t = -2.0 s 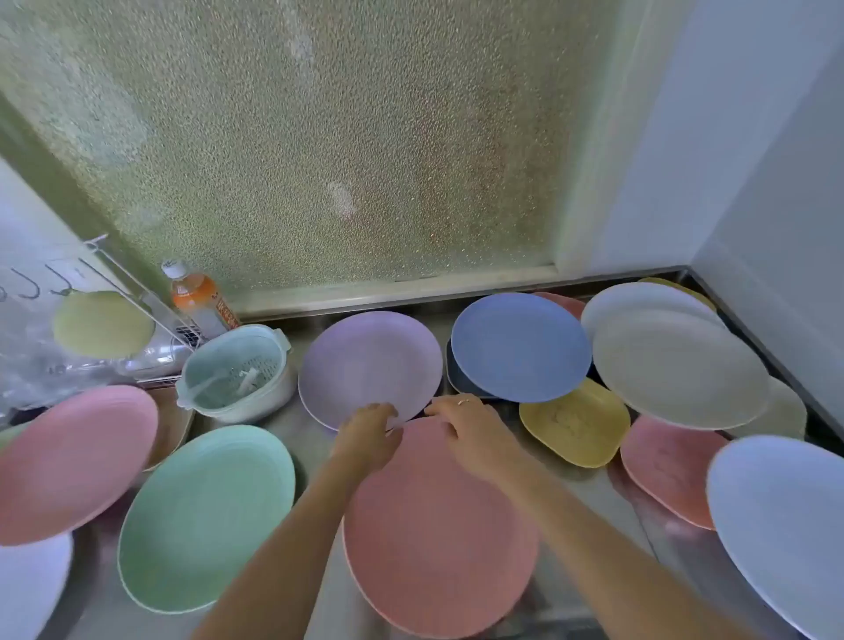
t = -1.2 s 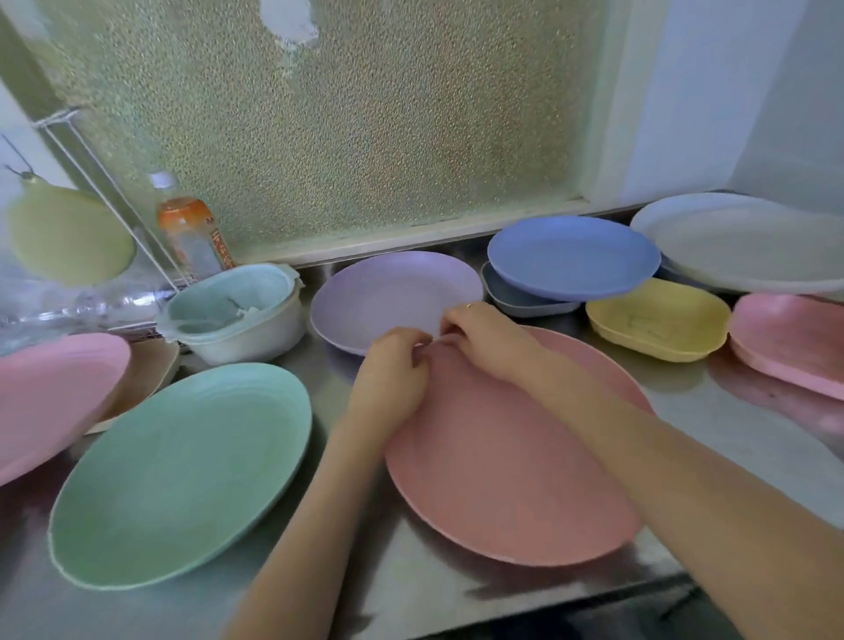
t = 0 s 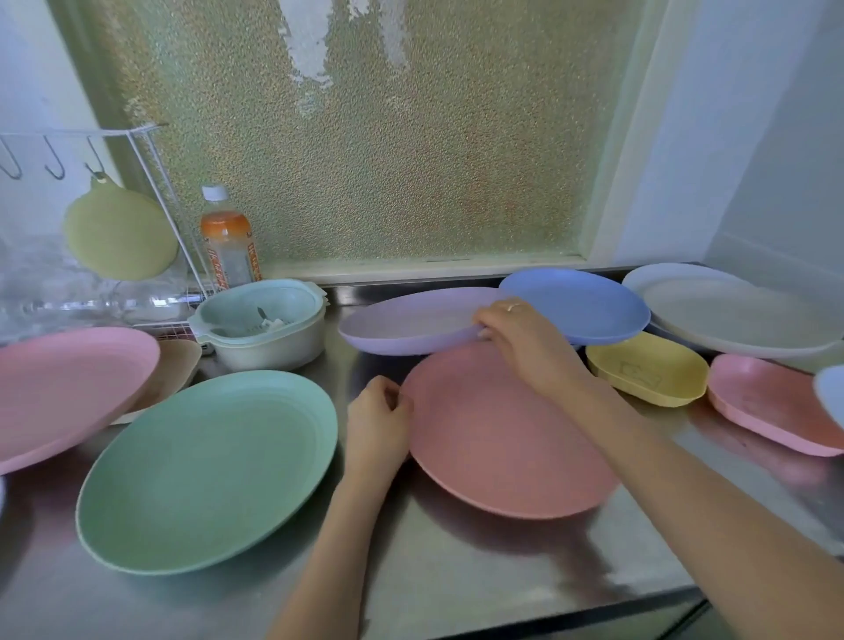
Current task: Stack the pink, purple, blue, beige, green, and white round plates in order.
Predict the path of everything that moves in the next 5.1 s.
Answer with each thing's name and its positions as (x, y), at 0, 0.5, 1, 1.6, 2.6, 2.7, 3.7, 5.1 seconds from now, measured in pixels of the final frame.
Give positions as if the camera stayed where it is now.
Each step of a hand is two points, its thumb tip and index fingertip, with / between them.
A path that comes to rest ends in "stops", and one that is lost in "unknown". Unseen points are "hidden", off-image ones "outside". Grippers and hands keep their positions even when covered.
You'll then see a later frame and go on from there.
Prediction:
salmon pink round plate: (512, 429) (494, 426) (495, 427) (491, 425) (497, 426) (496, 428) (496, 437) (496, 437)
purple round plate: (425, 321) (490, 398) (490, 408) (487, 409) (496, 412) (495, 413) (499, 431) (499, 431)
blue round plate: (576, 303) (576, 303) (576, 303) (576, 303) (560, 310) (533, 320) (488, 406) (495, 422)
beige round plate: (738, 315) (738, 315) (738, 315) (738, 315) (738, 315) (738, 315) (738, 315) (498, 366)
left hand: (405, 392)/(407, 402) (368, 376)/(387, 390) (395, 413)/(416, 378) (383, 408)/(405, 374) (394, 385)/(418, 372) (395, 383)/(418, 371) (398, 396)/(409, 359) (404, 379)/(419, 370)
right hand: (493, 331)/(485, 337) (573, 462)/(562, 464) (572, 400)/(582, 366) (586, 411)/(562, 392) (578, 338)/(569, 339) (561, 353)/(553, 350) (616, 378)/(598, 363) (537, 440)/(524, 439)

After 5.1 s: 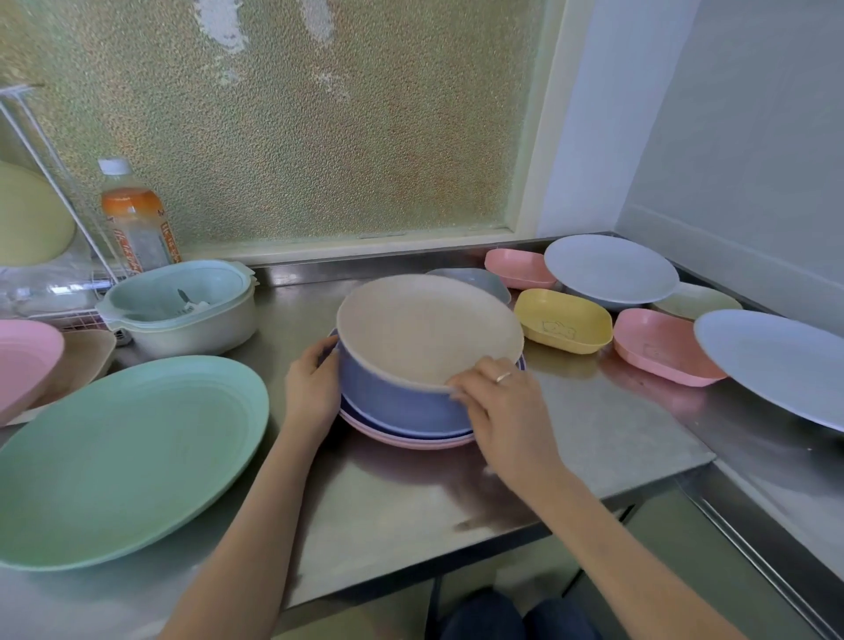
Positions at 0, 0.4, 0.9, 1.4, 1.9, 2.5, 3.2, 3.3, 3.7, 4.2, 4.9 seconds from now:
beige round plate: (430, 331) (428, 365) (424, 364) (418, 362) (423, 363) (413, 362) (412, 366) stops
green round plate: (125, 462) (125, 462) (125, 462) (125, 462) (125, 462) (125, 462) (125, 462) (125, 462) (125, 462) (125, 462) (136, 408)
pink round plate: (13, 366) (13, 366) (13, 366) (13, 366) (13, 366) (13, 366) (13, 366) (13, 366) (13, 366) (13, 366) outside
left hand: (340, 350)/(354, 342) (330, 338)/(350, 347) (333, 352)/(350, 359) (327, 348)/(354, 346) (329, 349)/(349, 339) (314, 349)/(329, 354) (314, 350)/(329, 361) (320, 354)/(329, 341) (315, 357)/(337, 332) (90, 354)/(97, 336) outside
right hand: (466, 394)/(453, 394) (454, 420)/(447, 428) (486, 384)/(514, 338) (486, 378)/(506, 333) (495, 359)/(509, 325) (488, 355)/(498, 323) (474, 363)/(494, 333) (473, 367)/(496, 331) (476, 363)/(494, 330) (224, 472)/(198, 436) (220, 471)/(197, 486)

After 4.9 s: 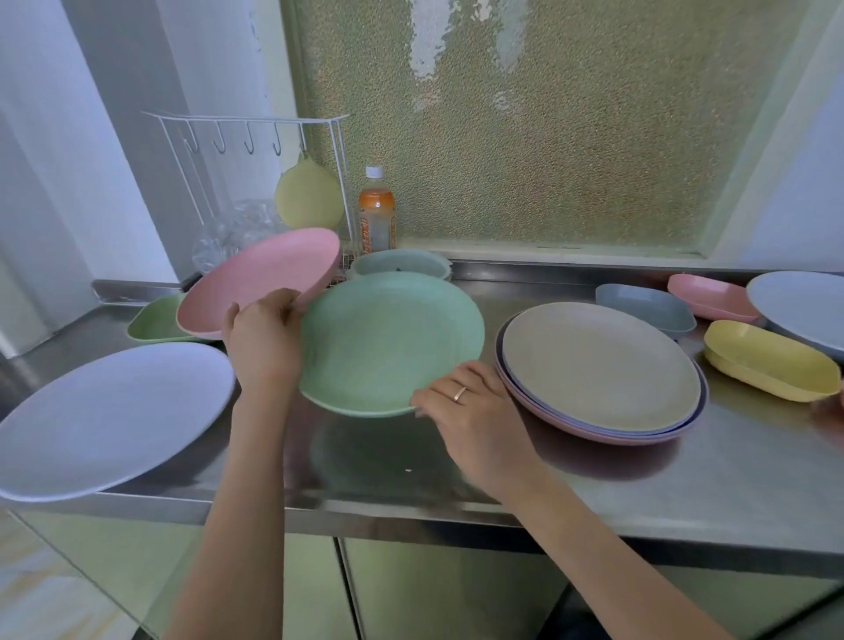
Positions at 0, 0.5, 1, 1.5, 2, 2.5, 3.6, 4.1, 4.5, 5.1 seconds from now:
green round plate: (389, 343) (612, 349) (600, 360) (592, 361) (592, 361) (592, 361) (592, 361) (592, 361) (592, 361) hidden
pink round plate: (260, 281) (454, 262) (536, 280) (640, 338) (619, 354) (604, 355) stops
white round plate: outside outside outside outside outside outside outside outside outside (633, 342)
left hand: (286, 307)/(299, 307) (448, 301)/(453, 298) (518, 328)/(527, 323) (599, 394)/(606, 399) (608, 408)/(594, 415) (518, 329)/(527, 319) (503, 327)/(504, 315) (519, 334)/(507, 313) (520, 335)/(508, 313) (507, 337)/(505, 315)
right hand: (436, 404)/(423, 409) (618, 409)/(607, 406) (602, 411)/(592, 423) (696, 361)/(724, 334) (664, 398)/(688, 346) (664, 368)/(683, 333) outside outside outside (649, 406)/(606, 374)

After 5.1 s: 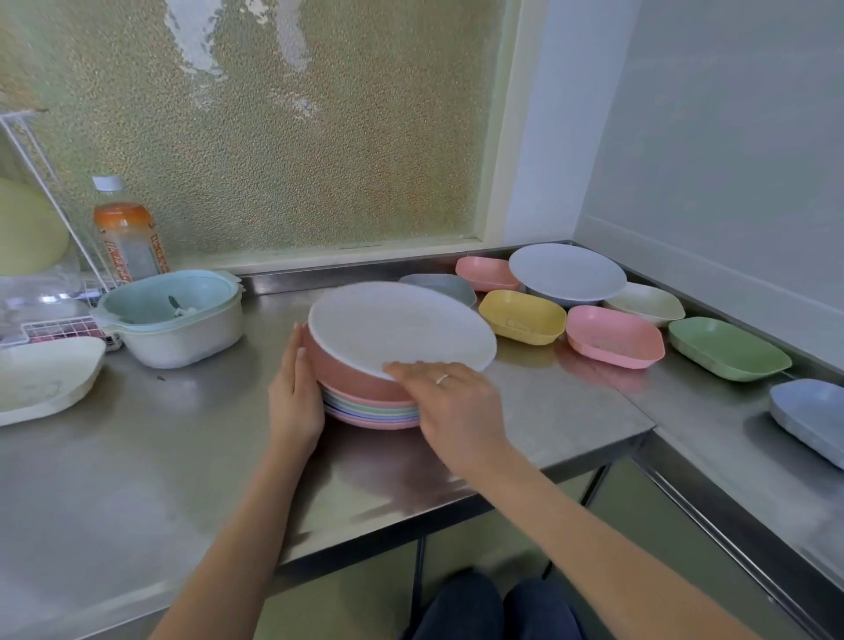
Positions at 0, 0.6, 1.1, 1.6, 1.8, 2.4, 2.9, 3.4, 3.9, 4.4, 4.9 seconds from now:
white round plate: (401, 331) (388, 343) (382, 343) (382, 343) (382, 343) (382, 343) (382, 343) hidden hidden hidden hidden
white round plate: (567, 272) (567, 272) (567, 272) (570, 264) (570, 264) (556, 239) (420, 286) (391, 342) stops
left hand: (300, 350)/(298, 326) (304, 348)/(298, 326) (500, 274)/(510, 252) (556, 285)/(561, 287) (551, 289)/(551, 293) (520, 248)/(516, 245) (340, 276)/(354, 274) (314, 338)/(303, 307) (307, 334)/(309, 308) (15, 450)/outside outside
right hand: (426, 386)/(388, 365) (395, 394)/(365, 375) (534, 299)/(526, 281) (583, 305)/(564, 294) (581, 303)/(557, 294) (580, 271)/(558, 252) (484, 336)/(448, 320) (436, 390)/(413, 379) (433, 345)/(428, 323) (335, 358)/(302, 335) (213, 451)/(149, 436)

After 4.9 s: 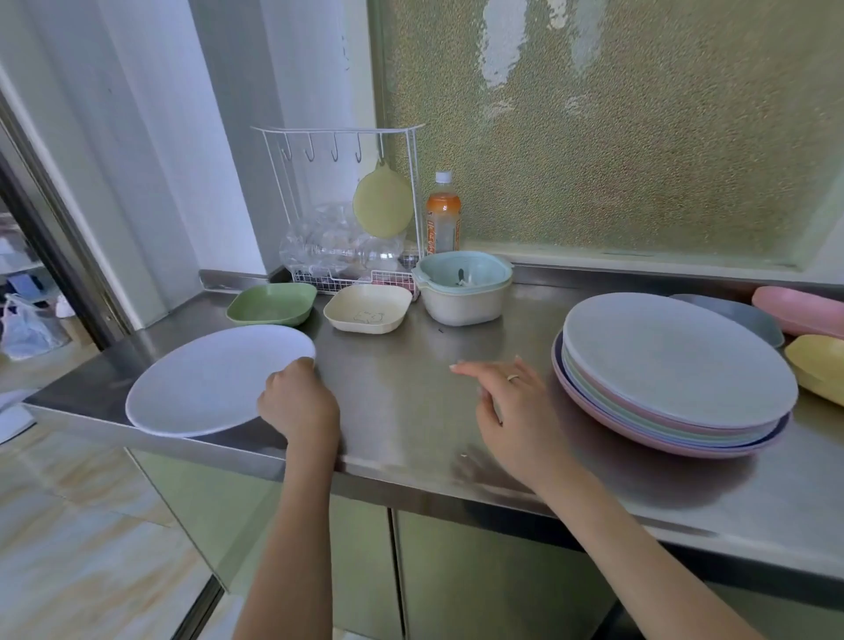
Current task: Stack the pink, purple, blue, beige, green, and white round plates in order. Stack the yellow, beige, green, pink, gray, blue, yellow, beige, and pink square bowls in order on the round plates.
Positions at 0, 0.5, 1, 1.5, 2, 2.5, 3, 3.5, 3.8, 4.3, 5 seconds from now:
white round plate: (220, 379) (431, 316) (700, 338) (711, 345) (684, 349) (680, 346) (644, 338) (660, 345) stops
yellow square bowl: (820, 367) (820, 367) (820, 367) (820, 367) (820, 367) (820, 367) (820, 367) outside (742, 269) (669, 332) (670, 337)
left hand: (298, 400)/(316, 378) (401, 378)/(429, 362) (595, 374)/(619, 374) (585, 365)/(640, 351) (573, 314)/(585, 301) (572, 313)/(577, 297) (541, 316)/(564, 300) (537, 308)/(561, 315) (546, 313)/(574, 308) (556, 319)/(573, 327) (321, 326)/(317, 306)
right hand: (489, 396)/(454, 368) (558, 328)/(550, 295) (733, 348)/(728, 312) (762, 387)/(774, 343) (762, 375)/(787, 343) (783, 368)/(754, 354) (746, 360)/(713, 347) outside/(835, 406) (741, 320)/(726, 311) (662, 368)/(647, 364) (429, 343)/(417, 321)

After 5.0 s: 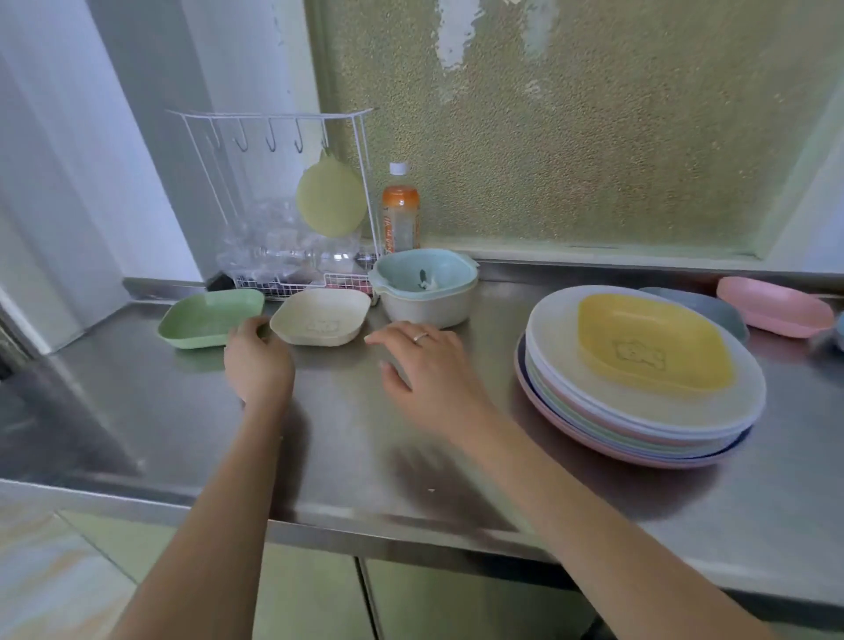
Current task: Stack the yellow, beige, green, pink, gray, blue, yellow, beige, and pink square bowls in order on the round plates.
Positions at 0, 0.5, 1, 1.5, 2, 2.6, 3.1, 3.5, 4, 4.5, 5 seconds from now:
beige square bowl: (320, 317) (325, 320) (365, 330) (506, 286) (651, 337) (651, 333) (655, 339) stops
green square bowl: (211, 318) (212, 315) (269, 353) (456, 375) (471, 363) (471, 363) (485, 330) (543, 317) (684, 332) (674, 329) (667, 332)
left hand: (265, 343)/(260, 320) (244, 359)/(247, 348) (307, 371)/(300, 377) (479, 396)/(460, 408) (485, 399)/(475, 400) (482, 393)/(470, 390) (490, 375)/(483, 377) (519, 370)/(492, 337) (592, 295)/(601, 292) (596, 328)/(589, 293) (576, 318)/(596, 286)
right hand: (387, 363)/(373, 337) (345, 354)/(329, 334) (390, 355)/(386, 355) (577, 330)/(565, 327) (697, 379)/(684, 373) (653, 366)/(638, 369) (526, 383)/(489, 339) (551, 372)/(535, 353) (699, 367)/(703, 379) (734, 342)/(721, 308) (726, 343)/(714, 306)

